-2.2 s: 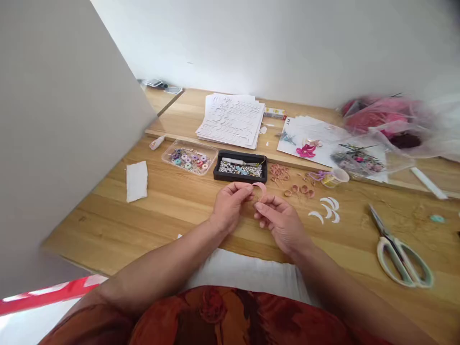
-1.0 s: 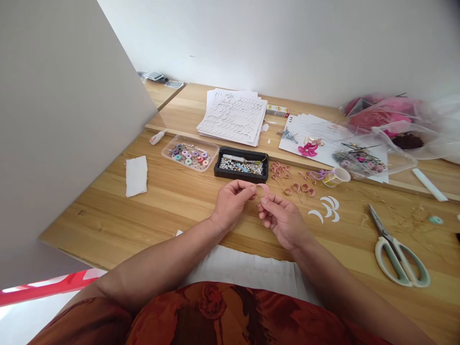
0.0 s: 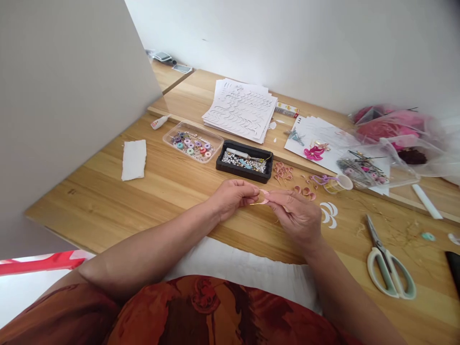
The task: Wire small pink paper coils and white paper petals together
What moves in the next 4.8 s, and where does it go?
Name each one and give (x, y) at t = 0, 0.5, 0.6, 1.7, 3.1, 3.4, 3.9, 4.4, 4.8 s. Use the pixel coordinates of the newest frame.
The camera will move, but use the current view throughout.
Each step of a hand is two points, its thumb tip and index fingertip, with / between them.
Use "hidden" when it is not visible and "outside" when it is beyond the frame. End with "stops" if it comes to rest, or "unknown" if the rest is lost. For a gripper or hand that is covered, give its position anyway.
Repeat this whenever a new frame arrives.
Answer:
small pink coil on thin wire: (264, 195) (265, 195) (264, 195) (265, 194) (270, 196) stops
right hand: (272, 201)/(263, 198) (271, 201)/(264, 203) (271, 201)/(265, 202) (270, 203)/(268, 202) (274, 203)/(272, 203) stops

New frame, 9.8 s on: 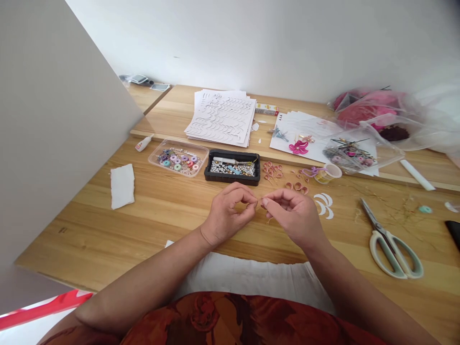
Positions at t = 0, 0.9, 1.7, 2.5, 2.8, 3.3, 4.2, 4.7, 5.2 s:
small pink coil on thin wire: (261, 199) (262, 198) (260, 195) (254, 182) (253, 183) (251, 181) (262, 203) (270, 213) (272, 217)
left hand: (253, 202)/(255, 207) (253, 202)/(255, 206) (252, 199)/(252, 204) (250, 189)/(247, 193) (250, 188)/(246, 192) (245, 185)/(244, 188) (254, 205)/(252, 211) (257, 211)/(255, 216) (259, 214)/(257, 219)
right hand: (262, 200)/(263, 203) (262, 198)/(265, 200) (262, 195)/(263, 194) (253, 200)/(254, 203) (267, 190)/(268, 174) (248, 202)/(251, 211) (265, 199)/(265, 207) (268, 197)/(270, 205) (268, 193)/(272, 201)

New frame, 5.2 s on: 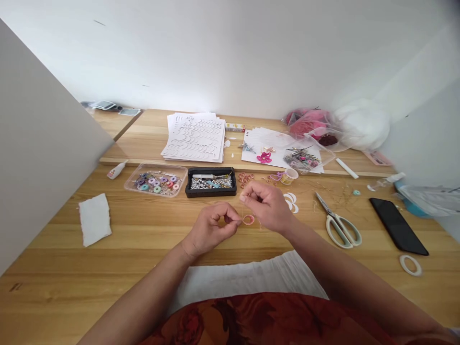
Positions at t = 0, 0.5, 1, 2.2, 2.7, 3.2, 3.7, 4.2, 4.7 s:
small pink coil on thin wire: (249, 219) (236, 209) (238, 204) (237, 201) (238, 206) stops
left hand: (238, 220)/(237, 225) (232, 210)/(231, 214) (231, 208)/(231, 212) (234, 205)/(231, 208) (233, 210)/(234, 211) stops
right hand: (242, 201)/(247, 207) (236, 211)/(240, 219) (238, 213)/(240, 223) (234, 218)/(234, 211) (239, 207)/(237, 206) (240, 204)/(236, 210) (240, 205)/(243, 214) (243, 206)/(238, 212) (242, 205)/(239, 210)

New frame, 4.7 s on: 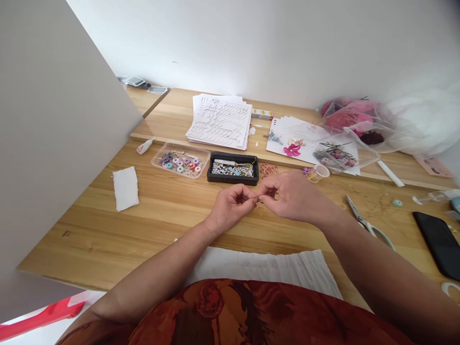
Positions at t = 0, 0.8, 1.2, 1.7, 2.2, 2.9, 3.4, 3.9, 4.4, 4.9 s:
small pink coil on thin wire: (259, 198) (258, 196) (259, 196) (258, 194) (257, 187) (267, 203) (271, 206) (273, 210) (271, 211) (258, 191)
left hand: (260, 201)/(254, 202) (260, 197)/(252, 199) (259, 197)/(252, 200) (257, 196)/(252, 198) (253, 188)/(251, 192) (259, 200)/(258, 203) (256, 203)/(258, 209) (262, 208)/(260, 213) (262, 210)/(260, 213) (258, 190)/(251, 194)
right hand: (266, 196)/(262, 201) (265, 195)/(261, 198) (264, 194)/(262, 198) (262, 193)/(258, 192) (254, 199)/(253, 180) (262, 184)/(265, 191) (263, 188)/(268, 196) (265, 190)/(271, 199) (262, 192)/(268, 202) (249, 210)/(255, 214)

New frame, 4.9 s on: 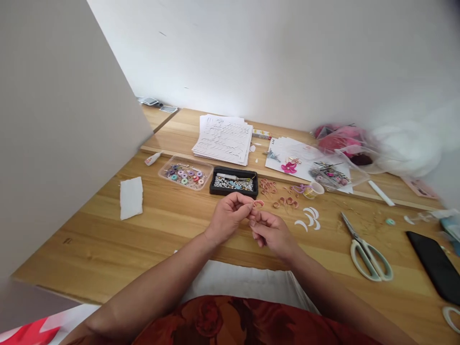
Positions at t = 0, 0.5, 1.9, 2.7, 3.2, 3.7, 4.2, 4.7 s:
small pink coil on thin wire: (258, 204) (260, 214) (259, 212) (260, 215) (258, 216) (267, 216) (262, 214) (260, 218)
left hand: (258, 203)/(252, 207) (255, 214)/(258, 218) (260, 207)/(254, 213) (261, 212)/(252, 216) (261, 214)/(254, 219) (263, 218)/(265, 217) (257, 211)/(253, 215) (261, 216)/(255, 220)
right hand: (249, 223)/(255, 227) (261, 212)/(261, 217) (264, 212)/(265, 216) (263, 213)/(264, 217) (261, 216)/(261, 219) (268, 209)/(270, 213) (264, 213)/(268, 218) (261, 218)/(264, 222)

